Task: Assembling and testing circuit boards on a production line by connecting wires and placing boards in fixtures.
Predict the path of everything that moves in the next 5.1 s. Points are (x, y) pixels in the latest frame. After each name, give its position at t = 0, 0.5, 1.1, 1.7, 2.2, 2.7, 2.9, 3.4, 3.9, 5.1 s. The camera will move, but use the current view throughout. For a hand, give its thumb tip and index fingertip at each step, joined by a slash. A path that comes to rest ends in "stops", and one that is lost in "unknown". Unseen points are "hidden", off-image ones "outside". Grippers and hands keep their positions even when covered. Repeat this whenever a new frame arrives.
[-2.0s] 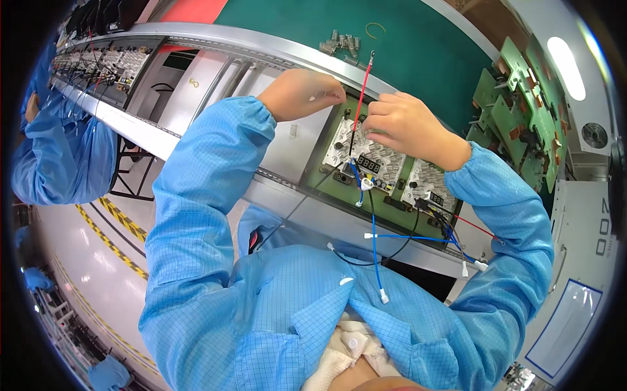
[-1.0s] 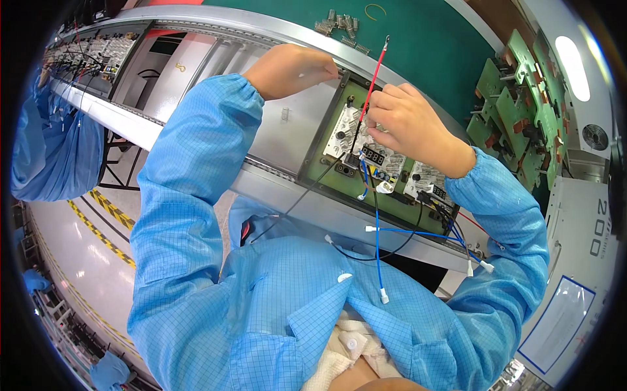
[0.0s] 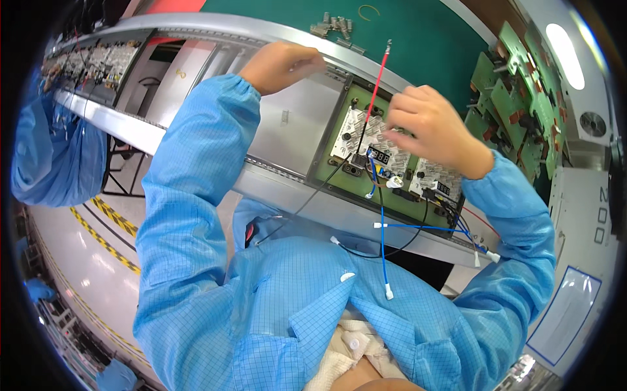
black-framed green carrier tray with wired circuit boards: (397, 161) (397, 161) (345, 123) (309, 138) stops
left hand: (315, 69)/(319, 66) (273, 80)/(263, 83) (219, 68)/(226, 67) (205, 115)/(214, 70) (231, 145)/(243, 137) (235, 146)/(250, 125) (239, 146)/(258, 129) (226, 158)/(247, 104) (228, 154)/(248, 145) (213, 117)/(248, 112)
right hand: (395, 131)/(402, 125) (452, 191)/(449, 188) (415, 162)/(410, 163) (393, 166)/(400, 143) (369, 154)/(368, 141) (333, 144)/(329, 136) (333, 156)/(332, 148) (335, 167)/(337, 161) (340, 169)/(341, 163) (523, 119)/(511, 113)

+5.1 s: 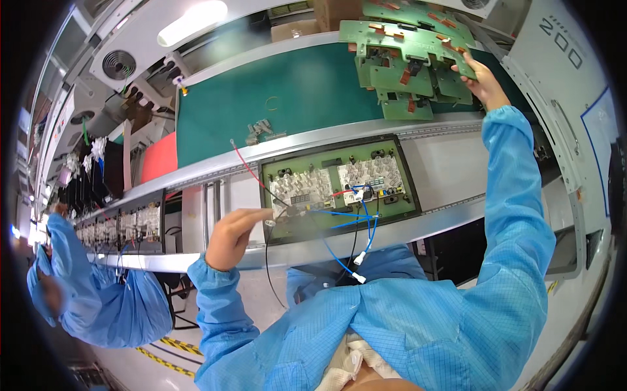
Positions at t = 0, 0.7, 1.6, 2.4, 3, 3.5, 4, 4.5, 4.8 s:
green fixture cover plate with brown clamps: (407, 54) (351, 93) (346, 144) (347, 161) (352, 166) (352, 168) (348, 170) (335, 167) (345, 163)
left hand: (246, 229)/(270, 212) (262, 127)/(259, 106) (246, 177)/(247, 165) (255, 158)/(263, 164) (265, 170)/(266, 179) (266, 171)/(255, 181) (258, 173)/(249, 182) (239, 175)/(238, 186) (243, 168)/(243, 186)
right hand: (468, 50)/(459, 55) (455, 88)/(441, 82) (440, 130)/(429, 117) (437, 133)/(432, 106) (438, 143)/(434, 117) (439, 144)/(434, 118) (434, 145)/(428, 121) (421, 142)/(420, 112) (431, 137)/(428, 106)

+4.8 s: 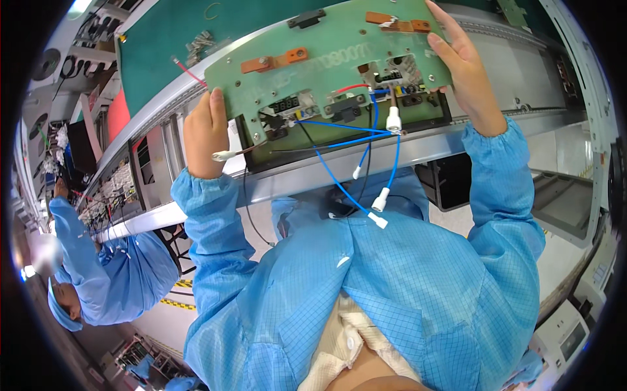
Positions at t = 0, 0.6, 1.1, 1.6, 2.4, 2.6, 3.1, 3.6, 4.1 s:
green fixture cover plate with brown clamps: (328, 65) (157, 40) (88, 174) (127, 248) (130, 252) (135, 250) (148, 251) (151, 250) (155, 252)
left hand: (215, 90)/(220, 108) (102, 125)/(107, 102) (132, 187)/(134, 168) (155, 186)/(154, 179) (150, 183)/(155, 187) (150, 183)/(157, 185) (156, 174)/(164, 179) (154, 178)/(160, 180) (155, 182)/(159, 183)

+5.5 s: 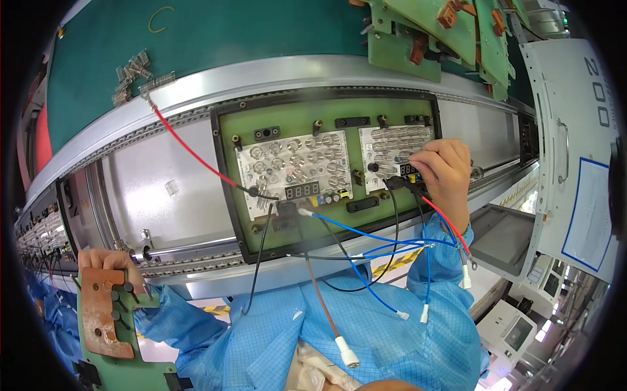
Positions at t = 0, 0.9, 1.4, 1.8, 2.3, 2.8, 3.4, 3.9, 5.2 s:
green fixture cover plate with brown clamps: (122, 357) (96, 339) (104, 337) (97, 325) (94, 317) (89, 319) (75, 304) (75, 292) (554, 147)
black-framed green carrier tray with wired circuit boards: (348, 168) (348, 168) (348, 168) (348, 168) (348, 168) (348, 168) (348, 168) (346, 169) (370, 244)
left hand: (83, 269)/(88, 275) (71, 256)/(78, 269) (90, 264)/(89, 257) (93, 249)/(98, 248) (96, 240)/(98, 239) (91, 249)/(97, 248) (90, 241)/(96, 242) (91, 233)/(99, 234) unknown
right hand: (415, 161)/(419, 158) (417, 158)/(423, 151) (500, 169)/(504, 155) (510, 257)/(512, 234) (243, 313)/(228, 289) (224, 252)/(232, 205) (397, 368)/(391, 368) (445, 179)/(443, 168) unknown

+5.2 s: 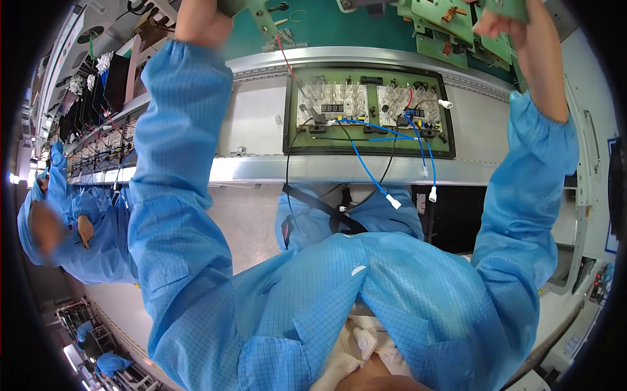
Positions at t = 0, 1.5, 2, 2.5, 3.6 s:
green fixture cover plate with brown clamps: (372, 3) (370, 87) (368, 91) (370, 93) (375, 93)
left hand: outside (294, 58)/(292, 55) (299, 62)/(289, 63) (295, 69)/(290, 66) (296, 58)/(291, 53)

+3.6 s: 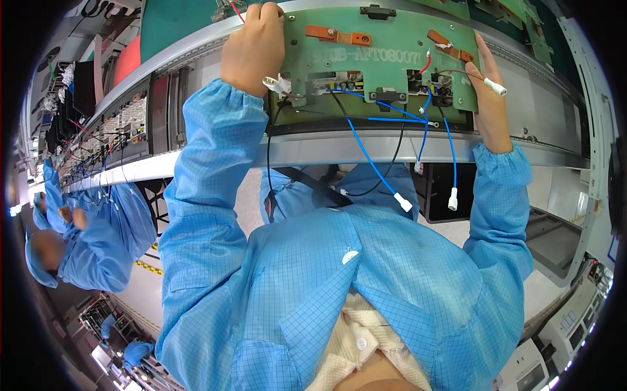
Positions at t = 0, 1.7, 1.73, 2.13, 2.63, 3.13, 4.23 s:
green fixture cover plate with brown clamps: (377, 54) (380, 57) (382, 57) (383, 58) (386, 70) (380, 60) (378, 61)
left hand: (279, 19)/(273, 14) (288, 25)/(282, 20) (289, 25)/(283, 19) (290, 26)/(285, 18) (294, 42)/(294, 28) (295, 36)/(295, 25) (327, 15)/(325, 14)
right hand: (465, 69)/(475, 36) (462, 65)/(461, 40) (462, 65)/(462, 38) (462, 68)/(461, 40) (469, 77)/(466, 45) (460, 68)/(459, 36) (432, 27)/(420, 24)

